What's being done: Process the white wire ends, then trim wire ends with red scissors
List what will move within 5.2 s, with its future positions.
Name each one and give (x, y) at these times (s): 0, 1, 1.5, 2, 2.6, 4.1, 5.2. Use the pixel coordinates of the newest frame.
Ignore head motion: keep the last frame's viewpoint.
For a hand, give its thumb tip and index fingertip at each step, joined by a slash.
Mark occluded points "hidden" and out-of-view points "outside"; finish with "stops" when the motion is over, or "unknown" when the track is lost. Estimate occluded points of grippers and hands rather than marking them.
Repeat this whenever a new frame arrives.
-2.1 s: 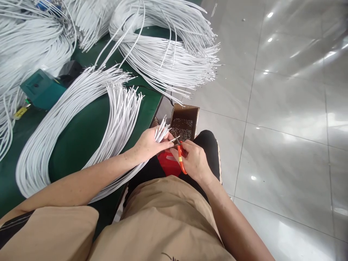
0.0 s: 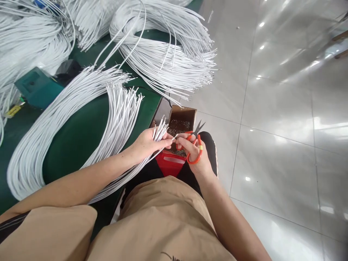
red-handled scissors: (195, 141) (189, 140) (192, 142) (190, 144) (190, 140) (178, 155) (194, 144)
right hand: (180, 139)/(178, 140) (175, 141)/(176, 143) (176, 141)/(177, 144) (176, 140)/(175, 140) (175, 135)/(177, 144) (173, 150)/(185, 159) (178, 143)/(177, 142)

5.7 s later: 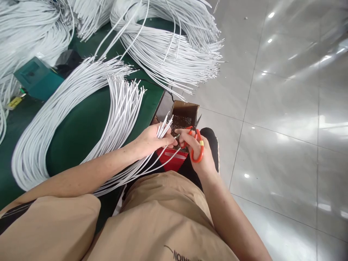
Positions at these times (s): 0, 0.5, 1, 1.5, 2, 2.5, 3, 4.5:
red-handled scissors: (197, 139) (195, 146) (200, 137) (194, 136) (182, 148) (179, 148) (181, 147) (194, 139)
left hand: (176, 139)/(170, 135) (176, 138)/(168, 136) (175, 130)/(176, 131) (176, 138)/(171, 133) (175, 138)/(168, 133) (174, 139)/(167, 131) (172, 135)/(167, 133) (175, 138)/(168, 134)
right hand: (181, 135)/(177, 135) (181, 139)/(184, 147) (187, 132)/(186, 130) (179, 131)/(177, 138) (174, 145)/(186, 152) (178, 146)/(185, 153) (180, 145)/(187, 152) (178, 135)/(176, 136)

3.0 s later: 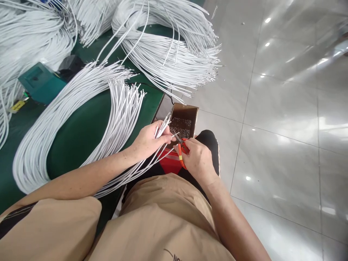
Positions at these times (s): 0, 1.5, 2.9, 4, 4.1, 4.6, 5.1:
red-handled scissors: (181, 149) (193, 141) (197, 136) (181, 148) stops
right hand: (180, 147)/(187, 154) (177, 137)/(175, 138) (181, 129)/(181, 132) (174, 146)/(187, 153) (173, 145)/(186, 154) (179, 148)/(186, 155) (180, 149)/(187, 156)

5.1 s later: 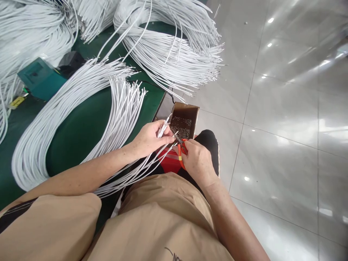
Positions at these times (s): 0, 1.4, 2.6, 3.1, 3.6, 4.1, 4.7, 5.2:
red-handled scissors: (181, 150) (193, 141) (191, 136) (194, 135) (183, 147) stops
left hand: (174, 139)/(163, 135) (176, 142)/(165, 135) (175, 139)/(164, 132) (175, 138)/(164, 132) (172, 133)/(163, 131) stops
right hand: (180, 148)/(187, 155) (179, 136)/(178, 136) (177, 130)/(181, 143) (179, 128)/(181, 139) (175, 142)/(187, 150) (181, 146)/(187, 151) (176, 143)/(187, 152) (180, 146)/(189, 153)

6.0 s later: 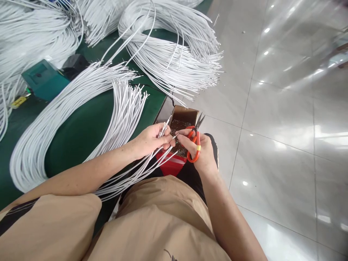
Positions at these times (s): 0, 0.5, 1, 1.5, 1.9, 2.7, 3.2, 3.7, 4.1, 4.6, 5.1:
red-handled scissors: (195, 139) (191, 139) (193, 140) (193, 140) (194, 140) (190, 141) (185, 144) stops
left hand: (173, 137)/(165, 136) (175, 142)/(164, 135) (174, 139)/(165, 134) (172, 135)/(163, 135) (173, 136)/(165, 135) (175, 138)/(160, 135) (174, 136)/(170, 131) (174, 138)/(176, 128) (172, 138)/(174, 128) (173, 136)/(174, 125) (173, 135)/(173, 124)
right hand: (179, 135)/(177, 135) (176, 135)/(175, 138) (178, 135)/(177, 139) (182, 134)/(181, 139) (178, 136)/(175, 134) (180, 137)/(182, 142) (178, 137)/(179, 144) (185, 143)/(187, 148) (186, 145)/(189, 151) (181, 142)/(188, 149) (183, 143)/(188, 148)

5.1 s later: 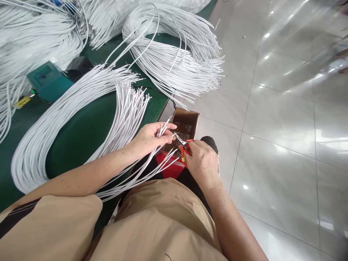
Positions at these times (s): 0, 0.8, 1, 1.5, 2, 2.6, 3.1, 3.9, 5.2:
red-handled scissors: (184, 146) (184, 147) (186, 149) (191, 138) (187, 137) (191, 138) (187, 145) (184, 144) (185, 148)
left hand: (174, 138)/(175, 127) (174, 137)/(175, 129) (174, 136)/(175, 128) (176, 140)/(178, 130) (177, 143)/(182, 132) (175, 139)/(163, 136) (174, 138)/(176, 130) (174, 138)/(178, 127) (173, 135)/(175, 124)
right hand: (185, 146)/(189, 152) (185, 147)/(192, 155) (179, 147)/(189, 156) (180, 131)/(178, 140) (176, 134)/(180, 138) (178, 130)/(182, 142) (180, 139)/(180, 142) (188, 145)/(190, 151) (177, 147)/(191, 155)

